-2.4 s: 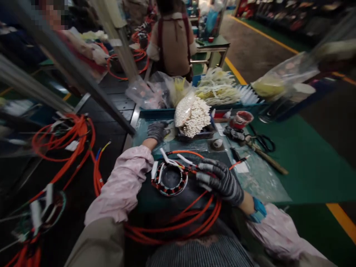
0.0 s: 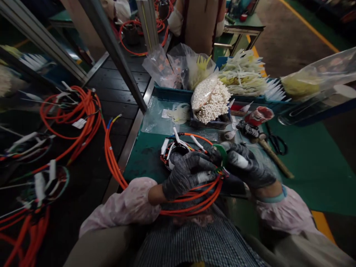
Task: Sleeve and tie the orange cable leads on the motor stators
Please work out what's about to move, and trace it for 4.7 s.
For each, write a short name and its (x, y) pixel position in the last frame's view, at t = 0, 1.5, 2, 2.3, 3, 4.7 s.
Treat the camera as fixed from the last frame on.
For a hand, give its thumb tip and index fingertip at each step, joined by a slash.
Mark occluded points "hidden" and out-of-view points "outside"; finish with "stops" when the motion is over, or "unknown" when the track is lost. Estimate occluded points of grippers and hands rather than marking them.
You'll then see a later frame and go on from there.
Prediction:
motor stator with orange cable leads: (178, 155) (181, 174) (185, 174) (197, 177) (201, 179) (202, 168)

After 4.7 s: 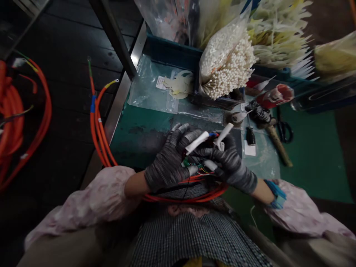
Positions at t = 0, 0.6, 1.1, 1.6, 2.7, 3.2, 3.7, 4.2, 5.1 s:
motor stator with orange cable leads: (200, 152) (186, 133) (183, 134) (184, 133) (182, 134) (184, 132) (184, 133) (184, 133) (183, 136)
left hand: (197, 163)/(203, 134) (191, 152)/(192, 148) (195, 151)/(191, 146) (188, 150)/(190, 150) (191, 152)/(191, 149) (194, 152)/(193, 149) (197, 151)/(195, 150) (195, 151)/(194, 148) (186, 149)/(192, 147)

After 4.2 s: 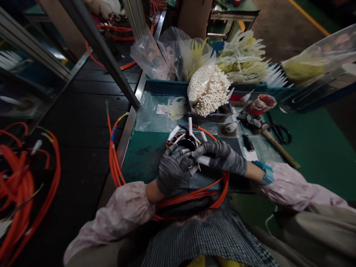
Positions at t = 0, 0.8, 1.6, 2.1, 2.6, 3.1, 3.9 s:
motor stator with orange cable leads: (184, 148) (184, 151) (181, 154) (177, 153) (178, 152) (178, 153) (175, 152)
left hand: (196, 164)/(195, 161) (188, 163)/(193, 160) (173, 168)/(181, 164) (182, 165)/(178, 163) (184, 167)/(179, 163) (184, 168)/(179, 164) (184, 169)/(183, 163)
right hand: (196, 162)/(192, 161) (204, 130)/(203, 120) (186, 130)/(186, 122) unknown

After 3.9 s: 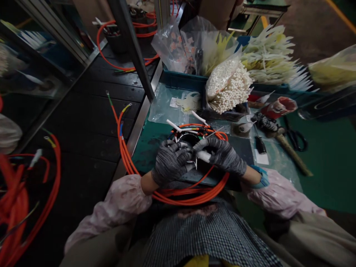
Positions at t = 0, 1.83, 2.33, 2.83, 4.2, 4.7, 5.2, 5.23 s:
motor stator with orange cable leads: (188, 145) (190, 146) (199, 165) hidden (213, 148) (200, 147) (189, 136) (190, 137)
small white glue bottle: (244, 128) hidden (218, 183) (218, 186) (240, 161) (243, 144) (245, 129) (245, 129)
left hand: (195, 163)/(194, 156) (186, 135)/(181, 135) (191, 165)/(195, 149) unknown

